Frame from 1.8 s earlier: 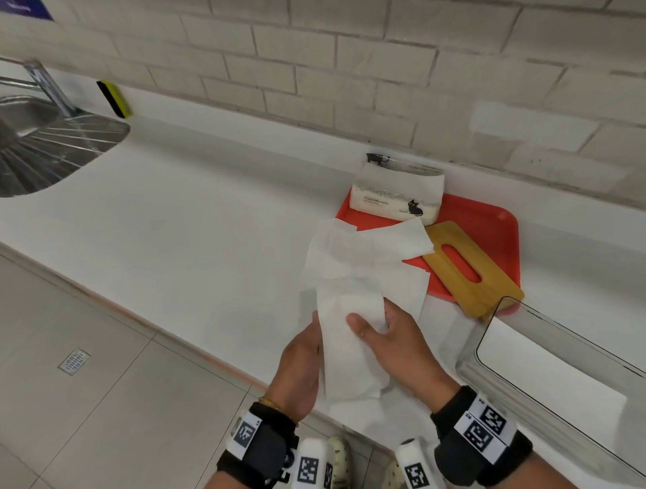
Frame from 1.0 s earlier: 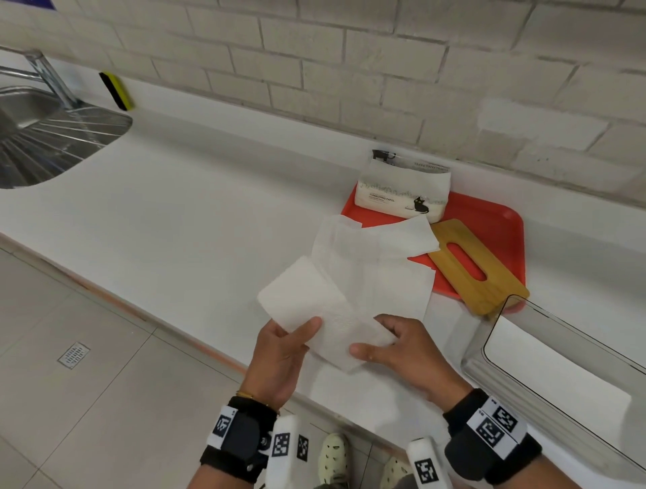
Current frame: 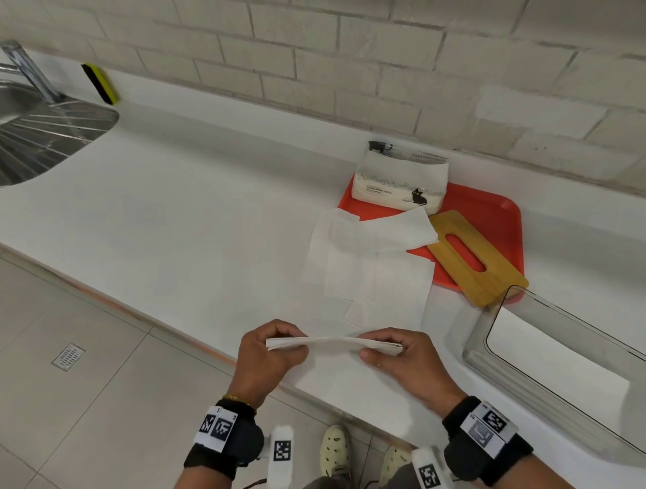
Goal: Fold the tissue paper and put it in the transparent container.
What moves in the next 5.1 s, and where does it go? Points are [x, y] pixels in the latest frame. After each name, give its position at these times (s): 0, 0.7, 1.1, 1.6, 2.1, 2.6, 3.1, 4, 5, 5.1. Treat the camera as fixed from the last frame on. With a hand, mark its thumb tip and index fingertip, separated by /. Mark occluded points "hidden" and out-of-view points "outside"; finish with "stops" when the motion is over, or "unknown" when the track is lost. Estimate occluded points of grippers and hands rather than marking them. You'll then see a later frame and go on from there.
folded white tissue stack: [334, 344] [395, 331] [594, 342] [587, 353] [571, 359] [564, 364] stops
folded white tissue stack: [371, 280] [371, 280] [371, 280] [371, 280] [371, 280] [371, 280] [371, 280] [377, 302] [386, 305] [388, 307]
left hand: [306, 353]/[303, 341] [332, 310]/[338, 311] [399, 293]/[404, 293] [374, 310]/[369, 299] [374, 314]/[365, 299] [402, 309]/[377, 291] [423, 320]/[384, 286] [359, 284]/[326, 267] [349, 252]/[335, 263] [345, 254]/[331, 263]
right hand: [362, 354]/[361, 338] [427, 328]/[419, 323] [617, 360]/[597, 347] [604, 374]/[608, 378] [597, 380]/[598, 378] [605, 391]/[628, 374] [562, 343]/[564, 341] [396, 304]/[429, 289] [399, 301]/[391, 285] [404, 305]/[394, 289]

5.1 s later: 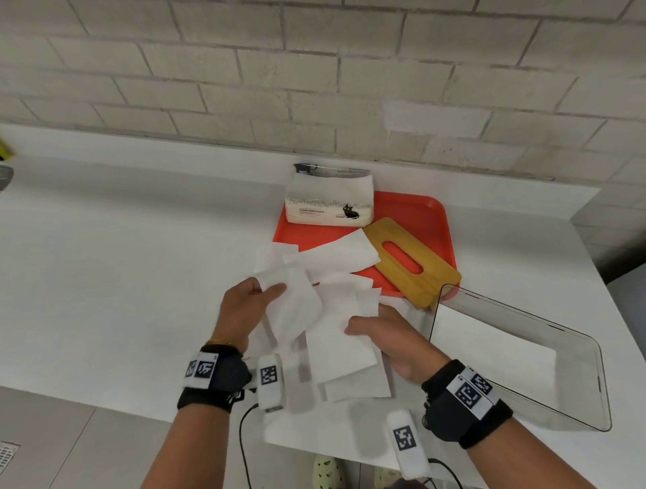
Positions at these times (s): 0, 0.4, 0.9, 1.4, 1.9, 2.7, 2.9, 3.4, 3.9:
folded white tissue stack: [339, 328] [318, 329] [301, 357] [295, 373] [327, 354] [343, 330] [320, 325] [309, 327] [299, 341]
white tissue sheet: [283, 253] [283, 253] [283, 253] [283, 253] [283, 253] [268, 287] hidden hidden hidden
left hand: [284, 286]/[273, 297] [258, 318]/[275, 308] [276, 327]/[285, 325] [271, 344]/[282, 347] [304, 314]/[307, 314] [259, 294]/[263, 286] [279, 323]/[288, 315] [272, 318]/[292, 306] [268, 321]/[281, 305]
right hand: [348, 328]/[337, 313] [334, 337]/[326, 316] [313, 349]/[302, 343] [323, 345]/[306, 354] [329, 340]/[328, 331] [348, 320]/[346, 304] [329, 314]/[324, 300] [313, 303]/[316, 286] [307, 362]/[313, 318]

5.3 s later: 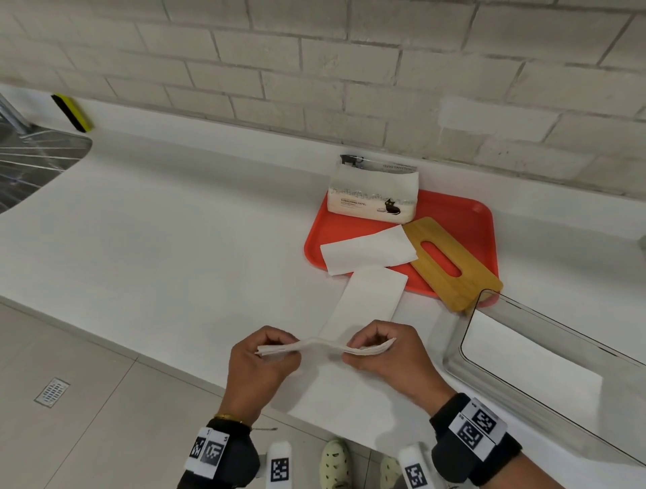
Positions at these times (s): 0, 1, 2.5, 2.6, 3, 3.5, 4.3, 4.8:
folded white tissue stack: [325, 346] [390, 360] [608, 359] [645, 365] stops
folded white tissue stack: [365, 301] [365, 301] [375, 309] [377, 310] [434, 321] [477, 334] [444, 327] [432, 326]
white tissue sheet: [368, 250] [368, 250] [368, 250] [368, 250] [368, 250] [386, 246] [415, 278] hidden
left hand: [298, 359]/[295, 351] [317, 345]/[315, 342] [376, 312]/[373, 301] [377, 315]/[380, 295] [437, 325]/[433, 286] [391, 264]/[369, 229] [423, 260]/[418, 255] [437, 288]/[434, 297]
right hand: [346, 361]/[356, 353] [402, 349]/[401, 335] [557, 382]/[581, 357] [557, 367]/[581, 346] [442, 317]/[433, 300] [487, 316]/[477, 308] [451, 287]/[440, 278] [447, 301]/[429, 307]

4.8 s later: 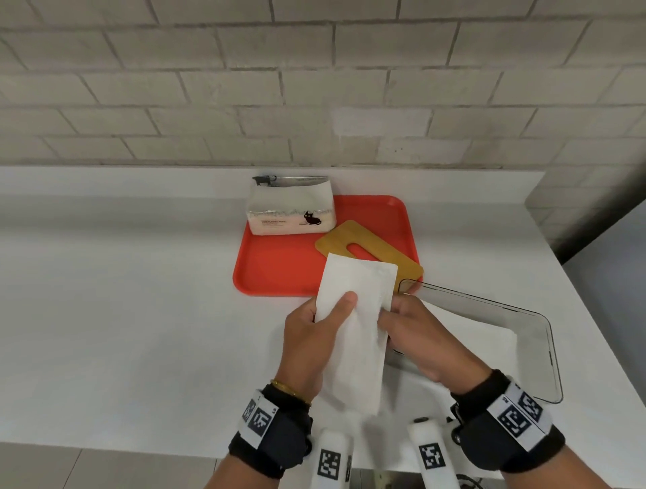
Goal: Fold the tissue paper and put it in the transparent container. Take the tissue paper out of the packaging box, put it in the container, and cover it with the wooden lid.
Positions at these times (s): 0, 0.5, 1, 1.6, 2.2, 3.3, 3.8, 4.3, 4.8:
folded white tissue stack: [355, 331] [361, 326] [465, 329] [456, 343] [455, 342] [326, 338] stops
transparent container: [477, 341] [477, 341] [477, 341] [477, 341] [477, 338] [328, 329] stops
left hand: [350, 294]/[352, 302] [352, 305]/[335, 284] [424, 312]/[419, 289] [423, 312]/[407, 282] [395, 318]/[390, 321] [267, 305]/[252, 317] [266, 195]/[267, 202] [278, 212]/[271, 188] [274, 206]/[267, 186]
right hand: [361, 304]/[346, 314] [366, 359]/[366, 337] [506, 320]/[498, 313] [492, 326]/[481, 310] [528, 315]/[531, 322] [376, 277]/[369, 277] [377, 277]/[374, 276] stops

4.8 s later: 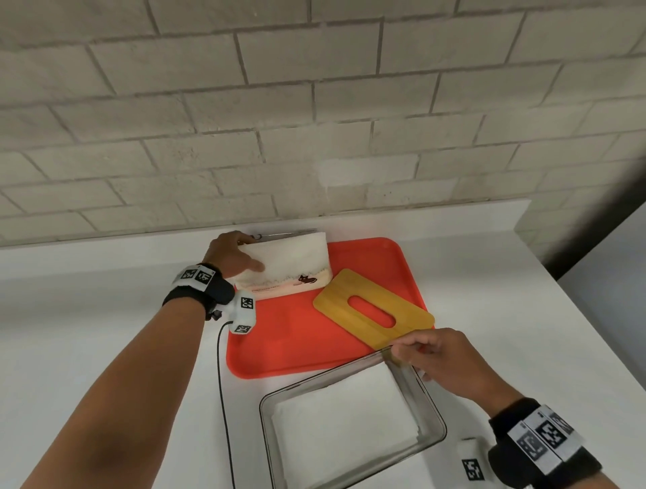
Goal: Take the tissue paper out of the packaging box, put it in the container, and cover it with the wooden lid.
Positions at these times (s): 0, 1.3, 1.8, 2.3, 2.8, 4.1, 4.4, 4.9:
stack of white tissues: [286, 257] [348, 424] [350, 425] [358, 428] [358, 428] [358, 428] [358, 428] hidden
stack of white tissues: hidden [281, 265] [281, 265] [281, 265] [281, 265] [286, 258] [338, 323] [363, 409]
left hand: [264, 270]/[253, 246] [313, 417]/[293, 373] [327, 454]/[309, 415] [317, 448]/[326, 401] [250, 294]/[253, 291] [270, 267]/[261, 252] [301, 333]/[291, 301] [334, 410]/[313, 366]
right hand: [395, 349]/[391, 347] [371, 394]/[365, 363] [378, 395]/[371, 361] [384, 421]/[352, 396] [396, 360]/[384, 350] [405, 359]/[397, 342] [388, 361]/[373, 309] [396, 380]/[404, 379]

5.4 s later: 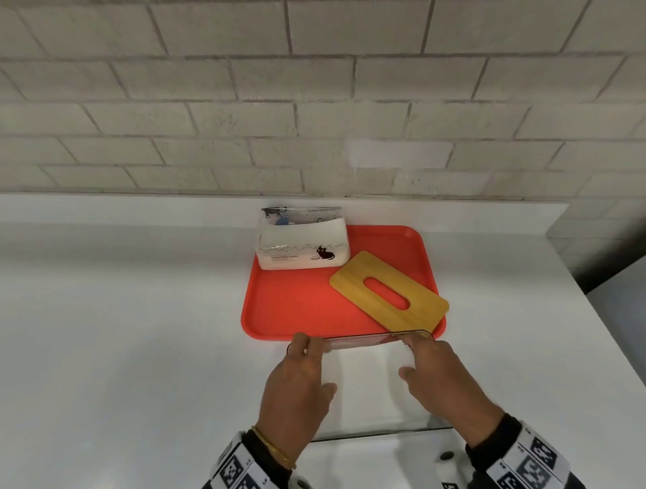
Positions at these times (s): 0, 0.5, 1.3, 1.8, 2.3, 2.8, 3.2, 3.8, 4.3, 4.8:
thick stack of white tissues: [303, 235] [303, 235] [303, 235] [303, 235] [311, 229] [312, 231] [307, 229] [309, 249] [342, 313] [359, 338]
left hand: [337, 385]/[328, 346] [341, 421]/[323, 394] [270, 232]/[276, 228] [287, 249]/[278, 226] [289, 251]/[275, 227] [291, 250]/[276, 220] [287, 233]/[282, 219] [276, 232]/[291, 227] [308, 298]/[311, 276] [322, 368]/[318, 305]
right hand: [401, 365]/[401, 335] [404, 404]/[408, 365] [414, 340]/[403, 327] [416, 340]/[403, 332] [417, 339]/[403, 330] [417, 338]/[402, 329] [417, 339]/[401, 329] [388, 295]/[349, 306] [381, 309]/[367, 292] [394, 351]/[386, 294]

